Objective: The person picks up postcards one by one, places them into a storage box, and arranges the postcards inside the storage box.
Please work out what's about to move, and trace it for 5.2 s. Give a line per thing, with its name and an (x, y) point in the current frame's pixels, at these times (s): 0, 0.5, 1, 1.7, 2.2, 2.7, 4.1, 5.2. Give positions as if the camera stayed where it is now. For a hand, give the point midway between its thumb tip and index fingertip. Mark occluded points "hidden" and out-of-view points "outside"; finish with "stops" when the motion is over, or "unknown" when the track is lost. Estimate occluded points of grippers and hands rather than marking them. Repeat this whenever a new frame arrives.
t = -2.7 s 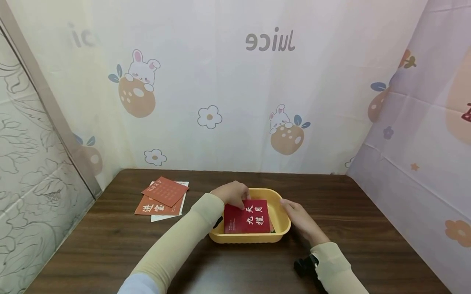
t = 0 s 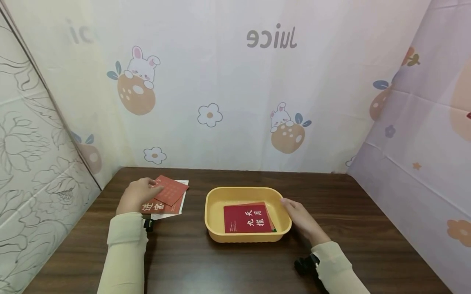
red postcard with small text columns: (167, 190) (167, 190) (167, 188) (166, 190) (167, 189) (168, 187) (191, 165) (224, 178)
left hand: (164, 187) (154, 196) (161, 194) (165, 194) (164, 191) (166, 182) (191, 152) (231, 165)

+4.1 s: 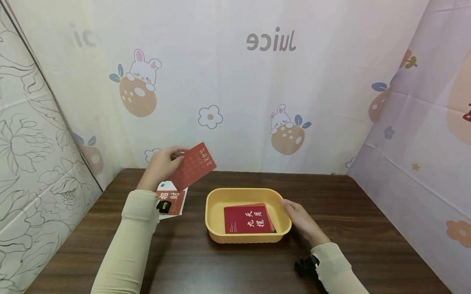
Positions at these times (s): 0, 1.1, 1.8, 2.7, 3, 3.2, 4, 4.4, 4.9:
red postcard with small text columns: (191, 167) (225, 179) (244, 200) (245, 215) (246, 215) stops
left hand: (192, 153) (231, 166) (252, 187) (254, 202) (252, 205) (250, 207) (249, 209) (252, 204) (250, 193)

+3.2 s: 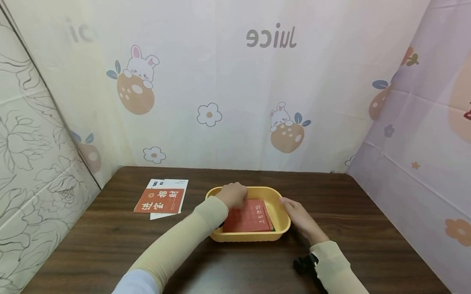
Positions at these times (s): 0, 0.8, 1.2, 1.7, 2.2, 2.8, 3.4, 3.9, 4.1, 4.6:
left hand: (250, 205) (249, 208) (251, 203) (249, 191) (239, 184) (210, 176) (177, 184) (171, 195) stops

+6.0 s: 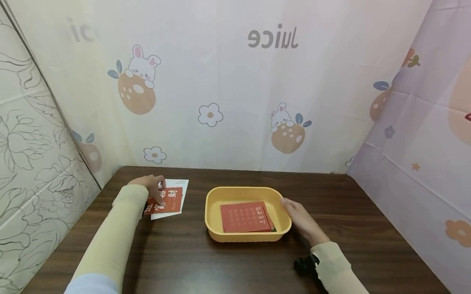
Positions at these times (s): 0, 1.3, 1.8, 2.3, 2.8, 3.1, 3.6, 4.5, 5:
orange-red postcard with large white characters: (161, 200) (161, 196) (161, 196) (165, 191) (174, 186) (180, 184) (192, 185) (232, 192) (240, 197)
left hand: (170, 197) (174, 183) (173, 182) (176, 176) (183, 170) (189, 170) (201, 168) (240, 181) (249, 186)

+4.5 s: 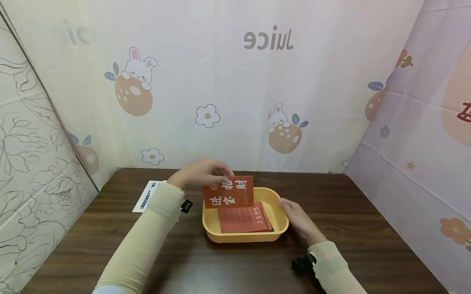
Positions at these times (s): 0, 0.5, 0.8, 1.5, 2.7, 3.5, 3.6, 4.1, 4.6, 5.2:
orange-red postcard with large white characters: (228, 192) (237, 197) (241, 203) (245, 211) (246, 218) stops
left hand: (237, 181) (246, 186) (248, 188) (252, 200) (253, 209) (253, 195) (251, 192) (240, 179) (215, 170) (183, 173)

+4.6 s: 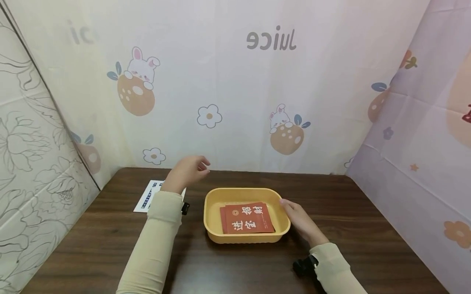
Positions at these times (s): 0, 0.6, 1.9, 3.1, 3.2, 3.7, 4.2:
white postcard with large dark characters: (168, 199) (168, 199) (170, 199) (171, 191) (171, 188) (177, 174) (197, 167)
left hand: (216, 170) (184, 173) (169, 201) (165, 188) (164, 184) (170, 166) (192, 158)

